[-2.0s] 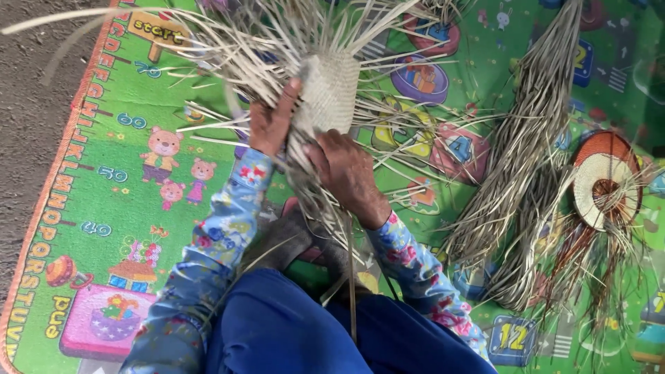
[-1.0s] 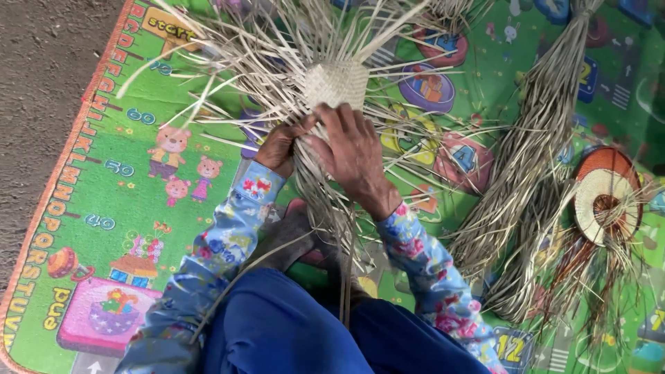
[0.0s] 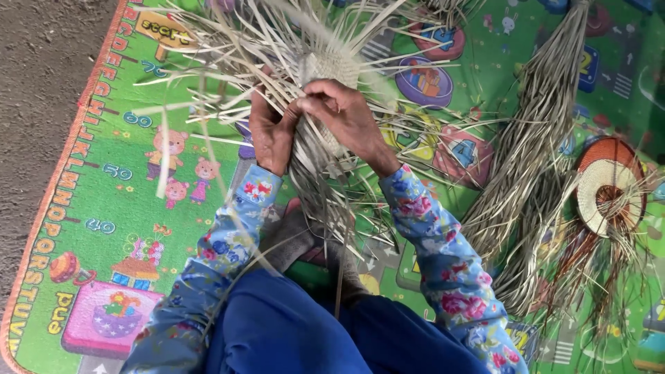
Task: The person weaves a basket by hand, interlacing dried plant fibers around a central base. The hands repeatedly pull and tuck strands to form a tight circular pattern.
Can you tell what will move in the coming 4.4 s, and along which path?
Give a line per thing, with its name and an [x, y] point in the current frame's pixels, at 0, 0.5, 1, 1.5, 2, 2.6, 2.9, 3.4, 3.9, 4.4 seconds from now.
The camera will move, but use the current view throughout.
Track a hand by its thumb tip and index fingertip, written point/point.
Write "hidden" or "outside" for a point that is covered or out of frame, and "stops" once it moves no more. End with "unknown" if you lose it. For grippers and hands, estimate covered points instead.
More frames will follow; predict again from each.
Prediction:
left hand: [303, 98]/[271, 66] [318, 101]/[293, 61] [287, 126]/[248, 93] [304, 122]/[303, 136] [296, 120]/[298, 119] [304, 122]/[307, 123] [305, 123]/[311, 116] [299, 121]/[305, 122] [301, 120]/[311, 124] [304, 125]/[314, 126]
right hand: [306, 102]/[304, 89] [284, 112]/[296, 123] [304, 104]/[304, 100] [307, 103]/[310, 100] [315, 131]/[309, 104] [311, 117]/[307, 113] [302, 116]/[303, 120] [300, 114]/[296, 122] [310, 128]/[301, 127] [315, 121]/[308, 120]

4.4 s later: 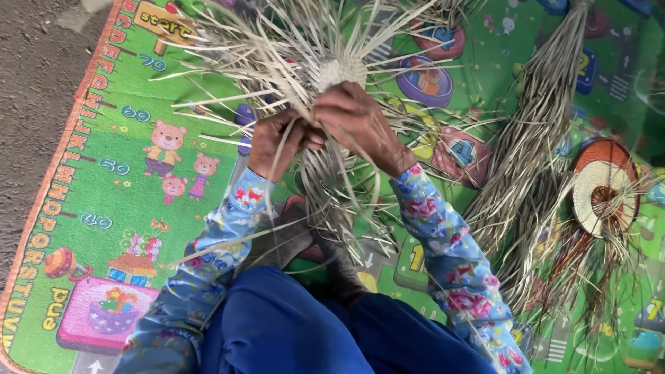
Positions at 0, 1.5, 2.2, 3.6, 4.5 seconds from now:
half-woven straw basket: [329, 98] [331, 99] [329, 111] stops
left hand: [307, 121]/[316, 122] [307, 119]/[310, 116] [313, 125]/[309, 127] [282, 111]/[280, 117] [311, 116]/[304, 110]
right hand: [317, 117]/[311, 116] [323, 134]/[325, 133] [310, 101]/[310, 98] [316, 151]/[312, 150] [344, 105]/[333, 105]

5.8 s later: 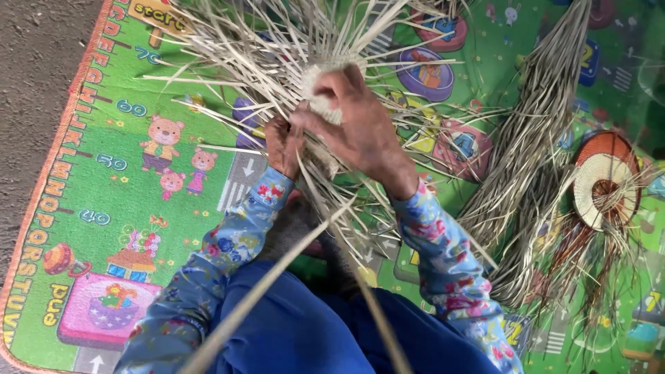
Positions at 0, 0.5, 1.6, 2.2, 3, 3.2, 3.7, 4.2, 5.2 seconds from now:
half-woven straw basket: [324, 102] [334, 90] [347, 101] [354, 104] [367, 103] [367, 99] [366, 104] [380, 112] [372, 101]
left hand: [290, 119]/[295, 131] [318, 80]/[315, 99] [287, 156]/[280, 154] [334, 111]/[333, 115] [353, 121]/[353, 121] [357, 127]/[357, 125] [356, 122]/[353, 120] [351, 131]/[351, 128] [357, 107]/[347, 119]
right hand: [296, 119]/[312, 99] [317, 140]/[333, 136] [346, 101]/[353, 96] [373, 114]/[380, 97] [364, 127]/[363, 113] [363, 125]/[359, 118] [366, 132]/[365, 130] [368, 143]/[365, 136] [391, 128]/[366, 116]

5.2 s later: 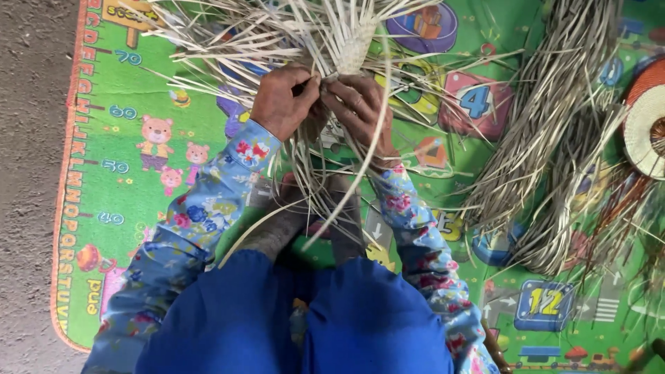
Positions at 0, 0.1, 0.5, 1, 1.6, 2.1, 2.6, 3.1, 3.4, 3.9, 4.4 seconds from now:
half-woven straw basket: [335, 68] [336, 67] [340, 61] [339, 72] [338, 67] [339, 63] [332, 67] [334, 67] [337, 71] [339, 77] [332, 84]
left hand: [318, 77]/[312, 91] [320, 82]/[314, 94] [320, 87]/[330, 82] [321, 77]/[320, 89] [323, 81]/[331, 77] [323, 84]/[331, 82] [316, 77]/[325, 67] [323, 86]/[323, 82] [313, 81]/[311, 80] [328, 86]/[322, 82] outside/[237, 19]
right hand: [361, 95]/[331, 85] [331, 104]/[327, 89] [326, 83]/[331, 69] [332, 115]/[328, 97] [332, 83]/[330, 70] [327, 76]/[325, 74] [317, 60]/[320, 47] [318, 49]/[321, 51] [351, 89]/[351, 91] [329, 114]/[326, 136] [318, 125]/[321, 144]

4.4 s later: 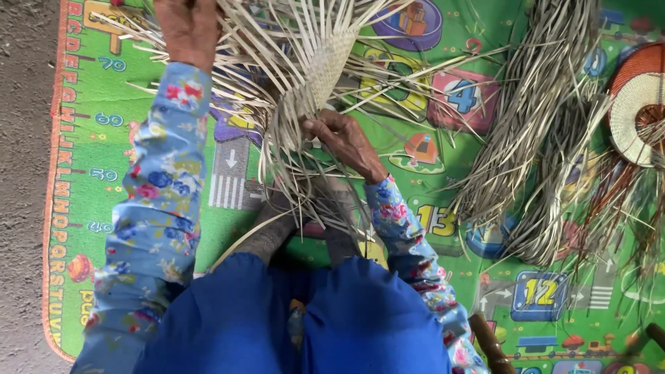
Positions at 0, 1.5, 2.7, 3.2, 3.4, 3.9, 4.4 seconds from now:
half-woven straw basket: [317, 81] [331, 72] [319, 63] stops
left hand: outside/[218, 19] [300, 80]/[298, 82] [294, 87]/[292, 88] [293, 88]/[295, 94] [297, 91]/[301, 93] [299, 89]/[296, 90] [292, 89]/[296, 84]
right hand: [306, 123]/[310, 142] [265, 106]/[270, 102] [307, 75]/[308, 66] [320, 97]/[320, 79] [310, 96]/[302, 87] [308, 85]/[302, 76] [299, 85]/[302, 88]

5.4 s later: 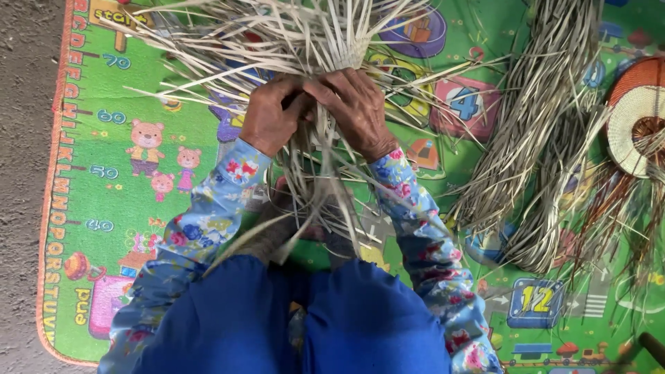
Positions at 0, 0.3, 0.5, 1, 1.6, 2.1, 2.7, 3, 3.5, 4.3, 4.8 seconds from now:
half-woven straw basket: [332, 71] [332, 70] [332, 72] [335, 71] [334, 79] [334, 78] [336, 80] [338, 80] [336, 80] [340, 83] [337, 87]
left hand: [313, 93]/[310, 92] [307, 92]/[313, 89] [308, 99]/[315, 98] [322, 99]/[327, 88] [316, 89]/[317, 88] [321, 104]/[323, 94] [319, 97]/[323, 93] [318, 113]/[328, 98] [316, 104]/[329, 89] [327, 93]/[325, 92] [323, 101]/[322, 99]
right hand: [317, 95]/[304, 86] [318, 91]/[314, 84] [324, 115]/[317, 108] [325, 95]/[326, 76] [332, 118]/[337, 122] [330, 98]/[332, 99] [333, 121]/[327, 118] [329, 88]/[327, 85] [327, 87]/[329, 80] [340, 119]/[333, 127] [319, 125]/[313, 133]

